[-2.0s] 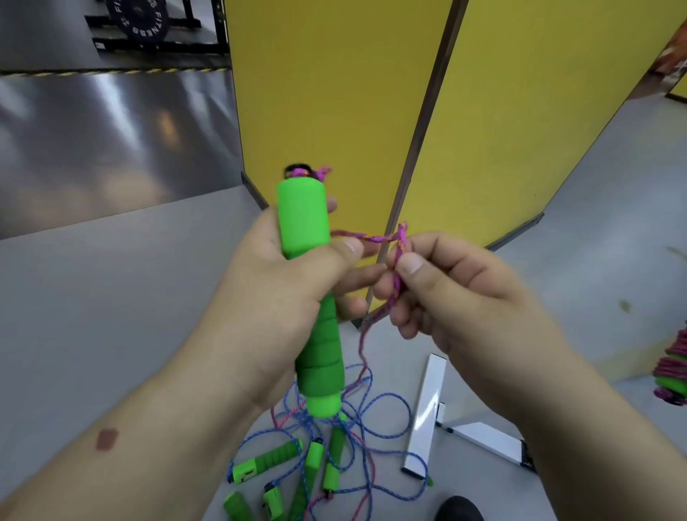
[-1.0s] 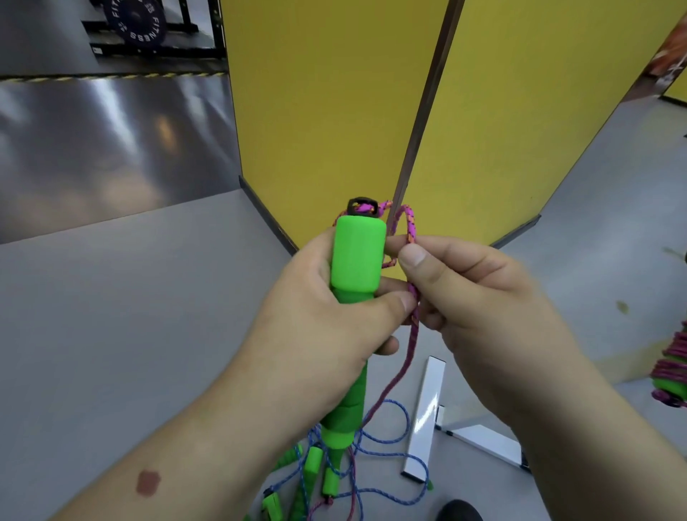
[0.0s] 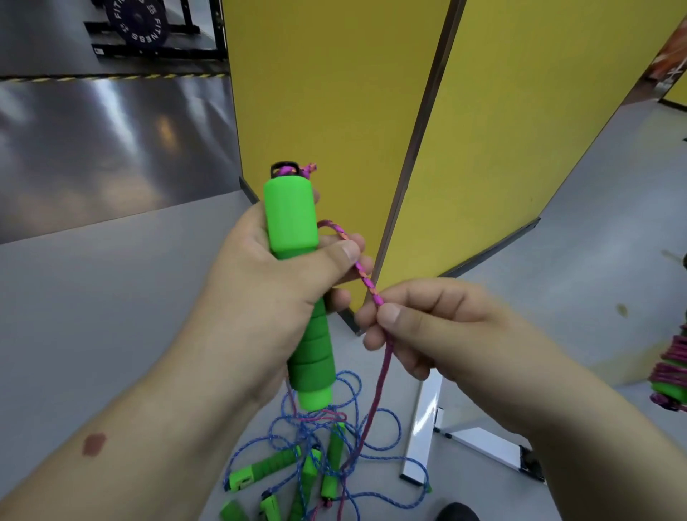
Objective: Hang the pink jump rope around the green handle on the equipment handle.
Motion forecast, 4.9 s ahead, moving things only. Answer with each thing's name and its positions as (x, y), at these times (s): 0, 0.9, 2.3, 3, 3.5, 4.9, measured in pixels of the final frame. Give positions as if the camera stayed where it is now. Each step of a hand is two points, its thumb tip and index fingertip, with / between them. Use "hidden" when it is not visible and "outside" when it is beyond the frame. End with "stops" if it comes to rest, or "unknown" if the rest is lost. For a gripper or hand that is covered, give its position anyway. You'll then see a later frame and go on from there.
pink jump rope with green handles: (307, 288) (350, 323) (355, 325) (350, 315) (358, 331) (346, 316)
left hand: (356, 241)/(328, 191) (406, 293)/(393, 238) (408, 302)/(402, 248) (403, 277)/(383, 218) (418, 304)/(405, 244) (407, 284)/(386, 234)
right hand: (385, 310)/(359, 320) (415, 259)/(391, 258) (401, 259)/(380, 260) (411, 263)/(386, 284) (412, 252)/(396, 255) (399, 264)/(377, 279)

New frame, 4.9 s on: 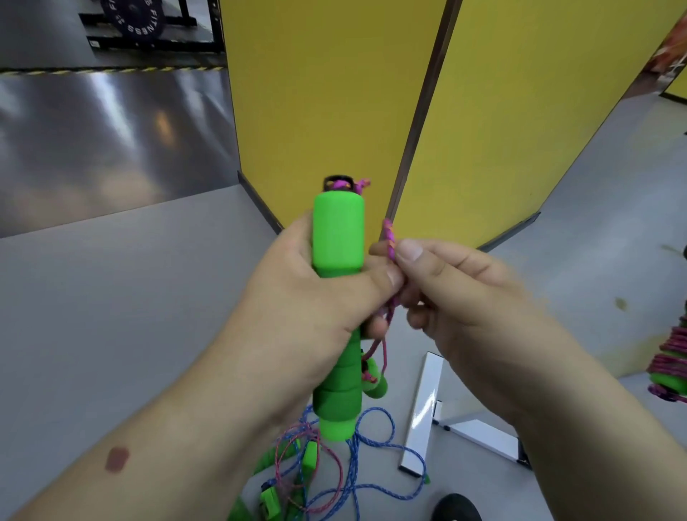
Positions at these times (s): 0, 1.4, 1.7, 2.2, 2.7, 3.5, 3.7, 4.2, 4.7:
pink jump rope with green handles: (343, 306) (355, 306) (364, 299) (353, 314) (368, 338) (371, 319) (370, 320) (338, 295) (352, 295)
left hand: (405, 273)/(384, 222) (412, 290)/(392, 244) (436, 325)/(389, 232) (401, 342)/(395, 270) (396, 358)/(374, 277) (350, 365)/(356, 300) (407, 361)/(378, 263) (381, 357)/(364, 219) (408, 353)/(387, 232)
right hand: (396, 253)/(375, 268) (419, 255)/(394, 238) (421, 253)/(391, 235) (412, 258)/(424, 203) (368, 287)/(371, 291) (412, 245)/(398, 273) (414, 247)/(395, 283) (429, 299)/(398, 309) (383, 309)/(376, 341)

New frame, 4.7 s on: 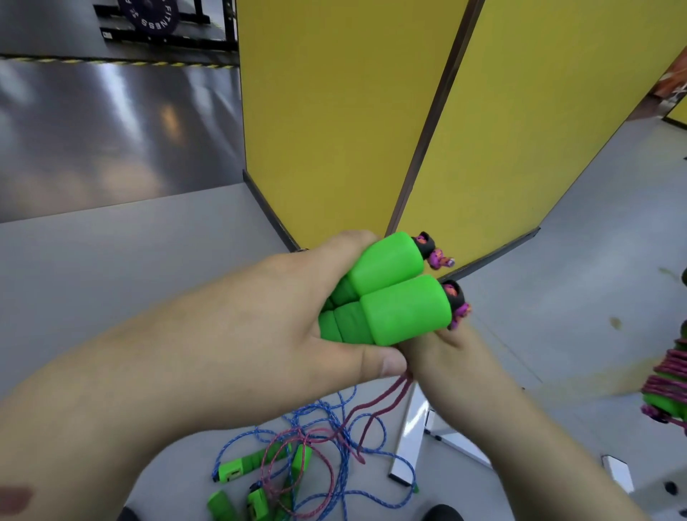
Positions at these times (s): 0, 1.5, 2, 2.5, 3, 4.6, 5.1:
pink jump rope with green handles: (360, 301) (339, 294) (345, 338) (378, 357) (335, 282) (391, 353) (391, 336)
left hand: (416, 362)/(398, 242) (369, 356)/(363, 230) (352, 394)/(371, 273) (373, 361)/(393, 316) (366, 355)/(330, 255) unknown
right hand: (388, 316)/(379, 348) (360, 319)/(384, 356) (361, 368)/(373, 360) (389, 308)/(404, 310) (345, 341)/(340, 368) (386, 282)/(377, 315) (402, 260)/(387, 310)

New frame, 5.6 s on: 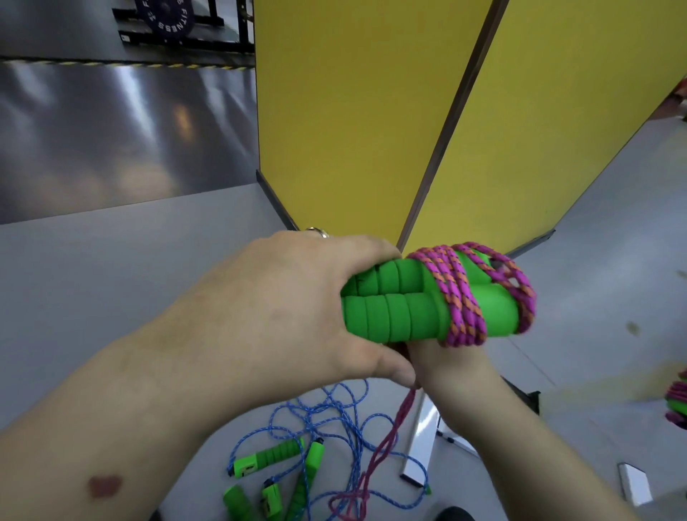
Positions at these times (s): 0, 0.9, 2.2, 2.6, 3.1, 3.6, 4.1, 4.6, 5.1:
pink jump rope with green handles: (419, 299) (392, 343) (370, 279) (419, 336) (431, 341) (397, 238) (418, 256) (378, 249) (395, 296)
left hand: (443, 396)/(419, 252) (360, 378)/(385, 292) (379, 358)/(335, 262) (415, 415)/(394, 271) (357, 348)/(340, 328) (401, 313)/(356, 215) (406, 318)/(373, 231) (394, 294)/(363, 210) (381, 309)/(406, 196)
right hand: (387, 341)/(411, 363) (396, 324)/(402, 309) (371, 337)/(378, 347) (383, 322)/(389, 299) (360, 249)/(373, 262) (376, 288)/(359, 314) (368, 307)/(358, 337) (407, 303)/(403, 305) (416, 212)/(422, 222)

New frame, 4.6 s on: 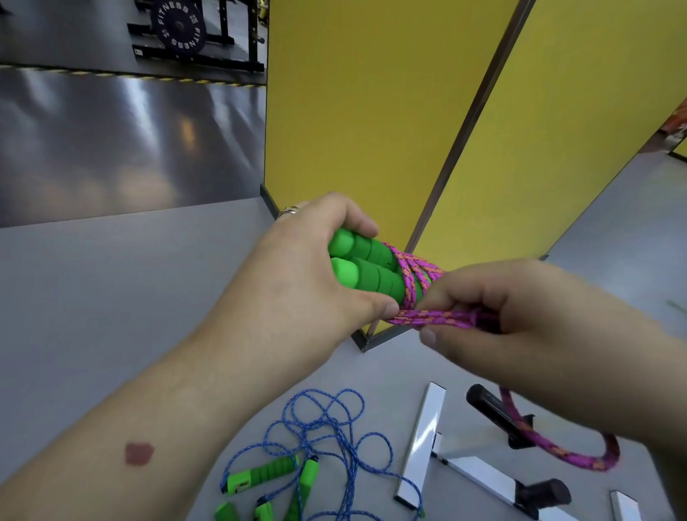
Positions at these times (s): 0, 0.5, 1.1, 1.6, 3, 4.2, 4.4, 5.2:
pink jump rope with green handles: (397, 277) (412, 320) (385, 363) (381, 400) (336, 360) (386, 372) (389, 368) (389, 374)
left hand: (409, 317)/(384, 241) (396, 331)/(423, 231) (364, 338)/(442, 259) (456, 347)/(425, 276) (389, 241)/(347, 226) (432, 277)/(378, 267) (433, 291)/(383, 266) (434, 288)/(411, 271)
right hand: (424, 327)/(419, 329) (436, 248)/(439, 256) (458, 216)/(438, 212) (431, 234)/(409, 233) (488, 280)/(440, 268) (454, 313)/(432, 337) (443, 316)/(420, 338) (430, 318)/(441, 317)

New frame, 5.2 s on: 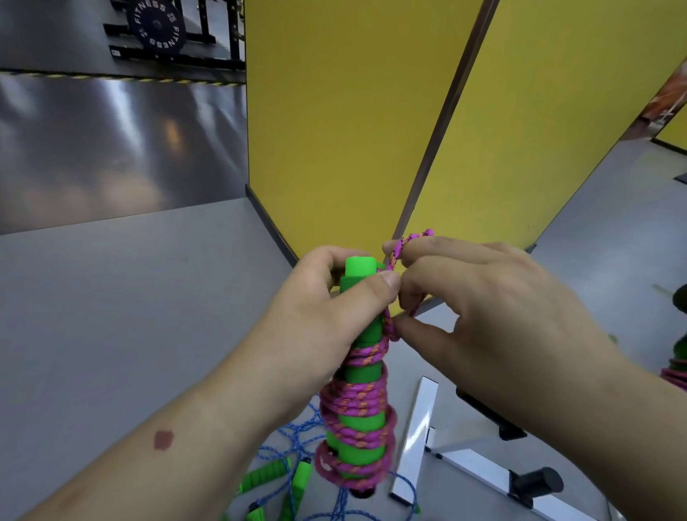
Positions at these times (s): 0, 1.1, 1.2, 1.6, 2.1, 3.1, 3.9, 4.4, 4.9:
pink jump rope with green handles: (360, 376) (463, 397) (476, 398) (521, 402) (592, 372) (622, 342) (651, 368) (666, 379) (683, 382)
left hand: (401, 284)/(382, 267) (516, 338)/(510, 339) (525, 344)/(520, 344) (560, 353)/(559, 348) (637, 311)/(638, 312) (671, 303)/(665, 293) outside outside outside
right hand: (401, 316)/(412, 314) (567, 357)/(524, 337) (574, 365)/(530, 336) (608, 378)/(568, 340) outside/(670, 303) outside outside outside outside

